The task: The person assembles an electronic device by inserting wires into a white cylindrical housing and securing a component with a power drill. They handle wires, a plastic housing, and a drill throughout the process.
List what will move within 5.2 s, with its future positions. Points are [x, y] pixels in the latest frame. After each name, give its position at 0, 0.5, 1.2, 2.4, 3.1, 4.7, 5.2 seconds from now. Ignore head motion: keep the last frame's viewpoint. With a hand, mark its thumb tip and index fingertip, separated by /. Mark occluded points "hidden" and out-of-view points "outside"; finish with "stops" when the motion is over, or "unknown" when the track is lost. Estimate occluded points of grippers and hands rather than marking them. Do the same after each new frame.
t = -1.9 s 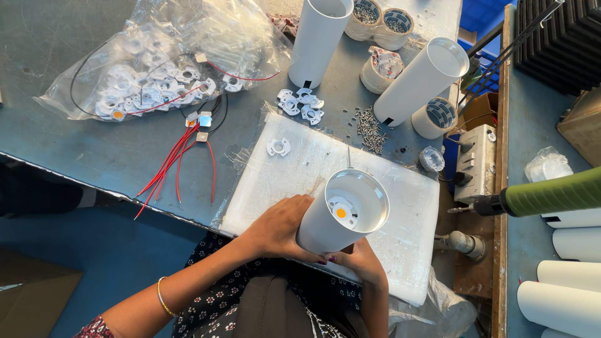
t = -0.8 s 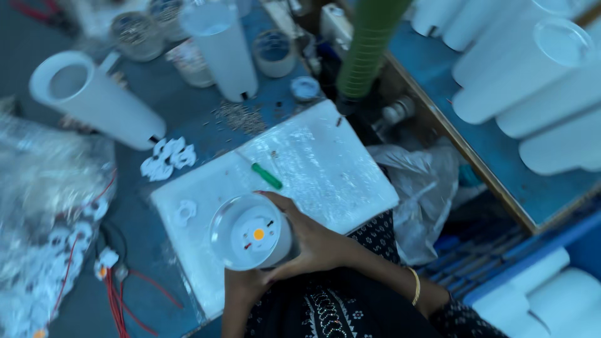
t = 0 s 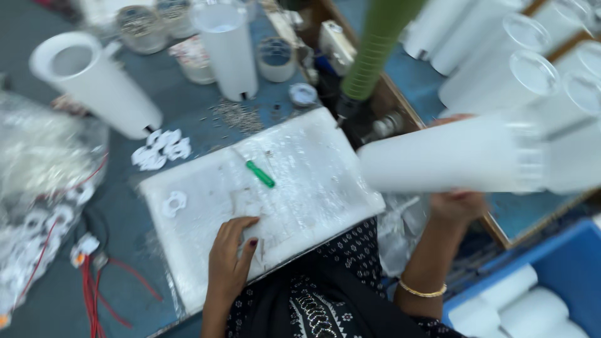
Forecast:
white cylindrical housing with LED: [451, 155] [461, 41] [452, 42] [430, 68] [436, 63] [447, 55] [447, 55]
left hand: [256, 234]/[255, 219] [251, 211]/[260, 209] [257, 215]/[261, 212] [265, 215]/[262, 213] [262, 219]/[260, 215] [265, 223]/[266, 220] [266, 224]/[266, 220]
right hand: [446, 190]/[456, 135] [441, 35]/[520, 19] [422, 57]/[472, 56] [423, 69]/[444, 60] [419, 68]/[420, 68] [488, 205]/[476, 209] unknown

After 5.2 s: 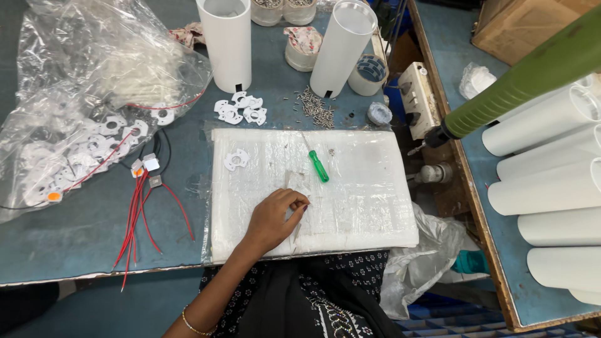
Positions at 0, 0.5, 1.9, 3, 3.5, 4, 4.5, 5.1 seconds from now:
empty white cylindrical housing: hidden hidden [334, 218] [318, 226] [314, 229] [316, 230] [316, 223] [321, 226]
round off-white paper piece: hidden hidden hidden hidden hidden hidden [493, 212] [442, 236]
left hand: [302, 209]/[303, 206] [302, 209]/[304, 206] [326, 250]/[317, 186] [361, 215]/[379, 191] [351, 218]/[366, 208] [351, 221]/[363, 212] [326, 204]/[342, 193] [322, 207]/[341, 199]

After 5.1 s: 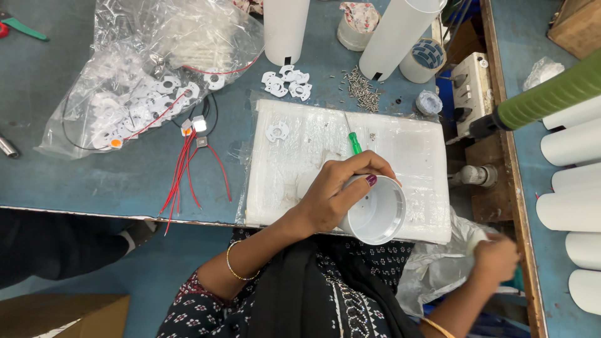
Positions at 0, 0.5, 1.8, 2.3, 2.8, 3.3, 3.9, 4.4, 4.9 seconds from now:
empty white cylindrical housing: [364, 203] [366, 205] [366, 196] [370, 199] [374, 203] [374, 201] [336, 173] [336, 176] [342, 176]
left hand: [368, 184]/[387, 179] [371, 184]/[386, 178] [370, 170]/[386, 168] [373, 175]/[388, 172] [382, 181]/[397, 177] [380, 176]/[396, 172] [325, 143]/[350, 139] [315, 141]/[346, 148] [310, 153]/[327, 162]
right hand: [488, 245]/[492, 233] [474, 245]/[488, 246] [479, 249]/[480, 241] [460, 244]/[454, 238] [444, 235]/[436, 233] [419, 237]/[412, 240] [385, 236]/[390, 192] [317, 216]/[322, 187] [318, 216]/[327, 189]

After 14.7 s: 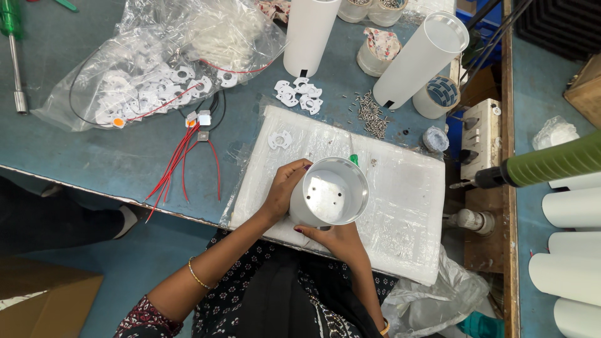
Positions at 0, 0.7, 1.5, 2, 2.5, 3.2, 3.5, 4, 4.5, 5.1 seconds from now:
empty white cylindrical housing: [329, 194] [325, 197] [326, 193] [327, 198] [340, 202] [332, 192] [331, 185] [336, 194] stops
LED chip with red and black wires: hidden hidden hidden hidden hidden hidden [203, 90] [323, 183] [365, 230] [354, 227]
left hand: [306, 169]/[318, 177] [304, 168]/[314, 180] [256, 202]/[275, 206] unknown
right hand: [299, 233]/[312, 202] [296, 233]/[309, 204] [296, 232]/[314, 198] [299, 235]/[312, 204] [308, 237]/[320, 219] [302, 231]/[315, 205] [300, 227]/[312, 202] [365, 239]/[426, 208] [462, 275]/[468, 263] [402, 256]/[398, 243]

